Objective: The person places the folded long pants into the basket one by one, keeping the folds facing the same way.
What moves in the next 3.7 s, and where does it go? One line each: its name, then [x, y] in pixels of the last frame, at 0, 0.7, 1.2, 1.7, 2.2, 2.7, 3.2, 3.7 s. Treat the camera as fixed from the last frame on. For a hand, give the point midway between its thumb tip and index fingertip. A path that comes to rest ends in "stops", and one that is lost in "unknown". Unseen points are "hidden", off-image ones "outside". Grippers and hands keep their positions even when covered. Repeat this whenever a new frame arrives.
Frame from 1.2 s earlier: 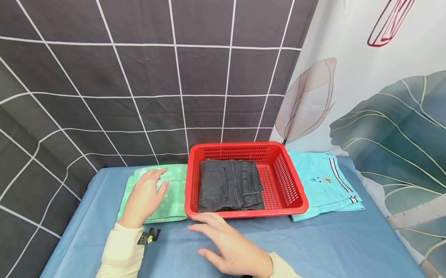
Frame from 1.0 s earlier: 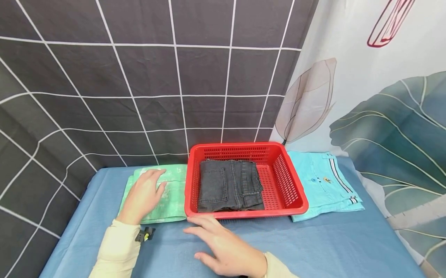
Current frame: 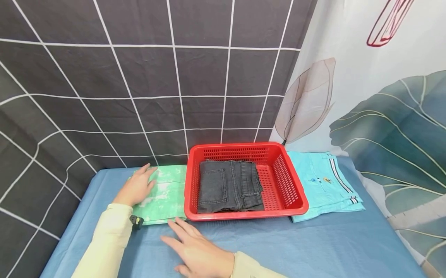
green and white tie-dye folded pants: [155, 195] [155, 195] [156, 196] [156, 196] [156, 197] [155, 200] [152, 205] [152, 206]
left hand: [158, 174] [158, 177] [159, 177] [158, 179] [156, 181] [149, 187] [146, 186] [149, 179]
right hand: [169, 255] [166, 245] [166, 243] [170, 246] [171, 248] [172, 249] [170, 246] [174, 239]

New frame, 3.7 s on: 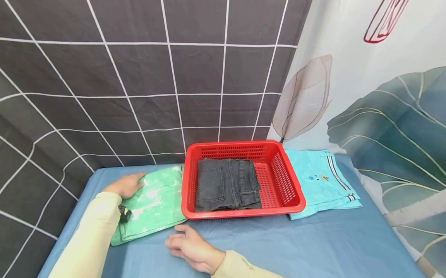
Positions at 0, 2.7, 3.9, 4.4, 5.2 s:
green and white tie-dye folded pants: [149, 205] [140, 225] [143, 229] stops
left hand: [146, 178] [125, 205] [123, 219] stops
right hand: [171, 238] [174, 228] [173, 225] [176, 223] [177, 223]

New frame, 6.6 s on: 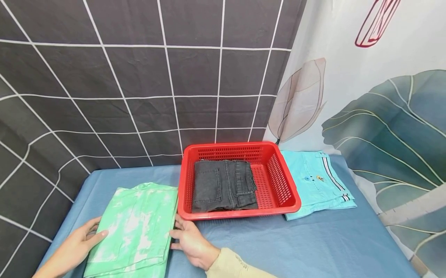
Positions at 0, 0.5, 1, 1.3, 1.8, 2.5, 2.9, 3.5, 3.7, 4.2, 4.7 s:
green and white tie-dye folded pants: [135, 231] [131, 232] [129, 231] [127, 230] [126, 228] [129, 225] [131, 222] [139, 218] [141, 216] [145, 215] [154, 210]
left hand: [107, 224] [101, 226] [99, 228] [97, 228] [92, 227] [92, 223] [94, 220] [101, 217] [102, 215] [108, 213] [119, 206]
right hand: [172, 225] [167, 227] [164, 227] [164, 228] [164, 225] [170, 220] [174, 216] [181, 209] [183, 209] [187, 208] [196, 201]

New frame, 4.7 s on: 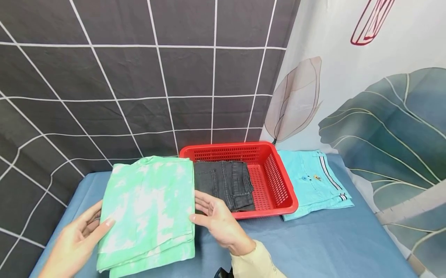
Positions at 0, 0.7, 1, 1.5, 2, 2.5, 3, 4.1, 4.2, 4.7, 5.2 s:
green and white tie-dye folded pants: [148, 213] [167, 201] [176, 197] [187, 192] [193, 188] [198, 187] [204, 184] [211, 181] [212, 181] stops
left hand: [112, 210] [130, 199] [142, 196] [152, 192] [159, 190] [164, 187] [172, 185] [182, 182] [183, 181] [186, 178] [186, 179]
right hand: [191, 204] [208, 193] [217, 189] [226, 185] [231, 183] [236, 182] [242, 179] stops

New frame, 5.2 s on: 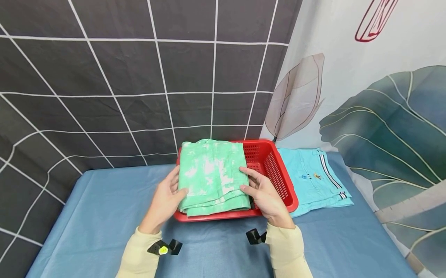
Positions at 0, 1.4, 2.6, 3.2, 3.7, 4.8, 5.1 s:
left hand: [185, 177] [192, 184] [198, 183] [199, 185] stops
right hand: [242, 177] [241, 179] [233, 185] [234, 187] [234, 188] [233, 184] [235, 182]

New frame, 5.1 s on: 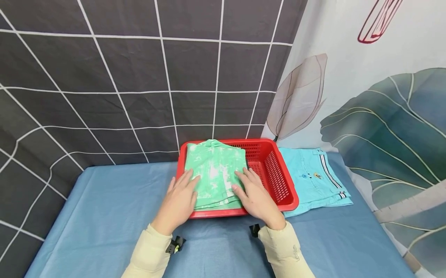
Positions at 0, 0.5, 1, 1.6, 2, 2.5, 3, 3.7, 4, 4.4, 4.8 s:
left hand: [200, 186] [208, 188] [225, 193] [247, 203] [263, 216] [274, 224] [281, 230] [293, 233] stops
right hand: [237, 181] [247, 176] [267, 169] [291, 166] [306, 165] [313, 163] [314, 161] [309, 166] [306, 172] [304, 175] [304, 177]

